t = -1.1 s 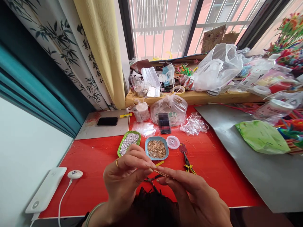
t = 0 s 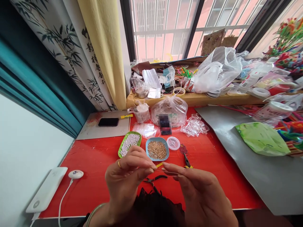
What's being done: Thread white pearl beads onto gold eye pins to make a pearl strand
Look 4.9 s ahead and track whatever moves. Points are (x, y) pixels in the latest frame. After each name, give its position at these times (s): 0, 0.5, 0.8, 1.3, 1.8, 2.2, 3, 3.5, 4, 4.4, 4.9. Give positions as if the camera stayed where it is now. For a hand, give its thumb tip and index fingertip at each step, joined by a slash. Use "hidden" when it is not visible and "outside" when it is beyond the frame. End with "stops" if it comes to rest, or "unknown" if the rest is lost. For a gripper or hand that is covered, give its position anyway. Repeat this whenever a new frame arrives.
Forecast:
thin wire with small gold beads: (163, 170) (163, 170) (164, 171) (156, 178) (156, 178) (156, 177) (157, 178) (155, 181) (157, 183) (155, 182) (153, 178)
left hand: (151, 166)/(152, 167) (148, 165)/(151, 166) (142, 164)/(148, 167) (149, 176)/(154, 175) (151, 180)/(154, 175) (153, 181)/(155, 174) (155, 181)/(159, 176) (153, 182)/(157, 162) (149, 175)/(147, 159) (150, 176)/(149, 162) (148, 176)/(148, 162)
right hand: (178, 174)/(175, 171) (171, 173)/(166, 169) (171, 172)/(166, 172) (167, 177)/(160, 178) (166, 178)/(156, 179) (168, 180)/(157, 177) (170, 183)/(158, 179) (161, 179)/(156, 185) (162, 185)/(158, 188) (161, 183)/(156, 187) (155, 179)/(151, 184)

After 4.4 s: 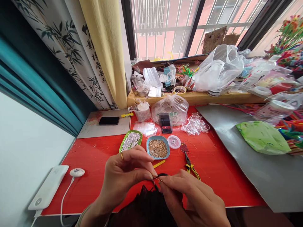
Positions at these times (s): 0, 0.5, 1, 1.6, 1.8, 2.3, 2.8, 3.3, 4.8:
thin wire with small gold beads: (159, 179) (156, 175) (157, 171) (156, 164) (156, 162) (154, 165) (154, 167) (156, 169) (160, 166)
left hand: (153, 173)/(152, 159) (151, 173)/(151, 159) (154, 169)/(157, 166) (148, 159)/(151, 159) (149, 161)/(156, 159) (156, 159)/(152, 163) (157, 159)/(154, 170) (158, 162)/(158, 171) (159, 167)/(159, 164)
right hand: (165, 180)/(160, 184) (158, 176)/(154, 181) (155, 171)/(153, 172) (163, 166)/(159, 157) (164, 163)/(159, 161) (156, 162)/(157, 168) (153, 160)/(161, 159) (156, 157)/(163, 159) (163, 156)/(158, 165)

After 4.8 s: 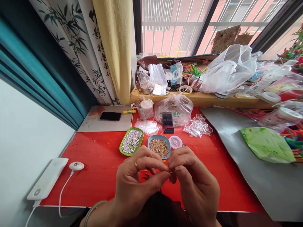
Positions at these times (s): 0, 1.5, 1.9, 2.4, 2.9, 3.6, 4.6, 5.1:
thin wire with small gold beads: (170, 173) (170, 171) (170, 172) (167, 172) (168, 165) (168, 173) (166, 190) (160, 195)
left hand: (168, 173)/(171, 172) (164, 168)/(169, 170) (167, 171)/(168, 171) (162, 171)/(162, 175) (164, 165)/(164, 170) (163, 171)/(165, 175) (166, 181)/(167, 191) (166, 194)/(160, 196)
right hand: (174, 162)/(169, 173) (172, 169)/(163, 164) (172, 170)/(162, 165) (171, 171)/(164, 166) (172, 167)/(170, 157) (172, 175)/(165, 164) unknown

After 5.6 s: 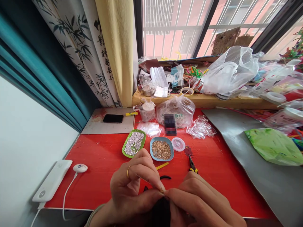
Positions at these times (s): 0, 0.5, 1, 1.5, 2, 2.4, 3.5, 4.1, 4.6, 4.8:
thin wire with small gold beads: (162, 192) (170, 199) (172, 188) (174, 184) (174, 183) (173, 186) (170, 185) (168, 187) stops
left hand: (166, 191)/(163, 192) (174, 200)/(170, 199) (152, 205)/(157, 195) (169, 180)/(176, 183) (169, 179)/(176, 187) (161, 176)/(170, 187) (160, 174)/(166, 190) (156, 175)/(164, 192) stops
right hand: (174, 187)/(166, 204) (179, 189)/(168, 207) (180, 185)/(172, 195) (181, 180)/(171, 187) (180, 181)/(171, 187) (183, 185)/(173, 189) (177, 180)/(171, 186) (178, 180)/(171, 187) (178, 183)/(170, 177) (174, 182)/(167, 185)

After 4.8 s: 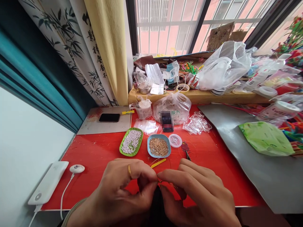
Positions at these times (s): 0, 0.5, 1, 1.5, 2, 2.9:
thin wire with small gold beads: (160, 183) (160, 180) (162, 177) (163, 173) (157, 155) (159, 152)
left hand: (151, 172)/(156, 185) (150, 174)/(157, 185) (157, 176)/(161, 181) (161, 172)/(158, 175) (153, 155)/(155, 158) (158, 152)/(153, 153)
right hand: (167, 177)/(160, 180) (171, 173)/(163, 180) (169, 171)/(163, 177) (168, 166)/(164, 172) (189, 151)/(189, 151) (154, 183)/(157, 173)

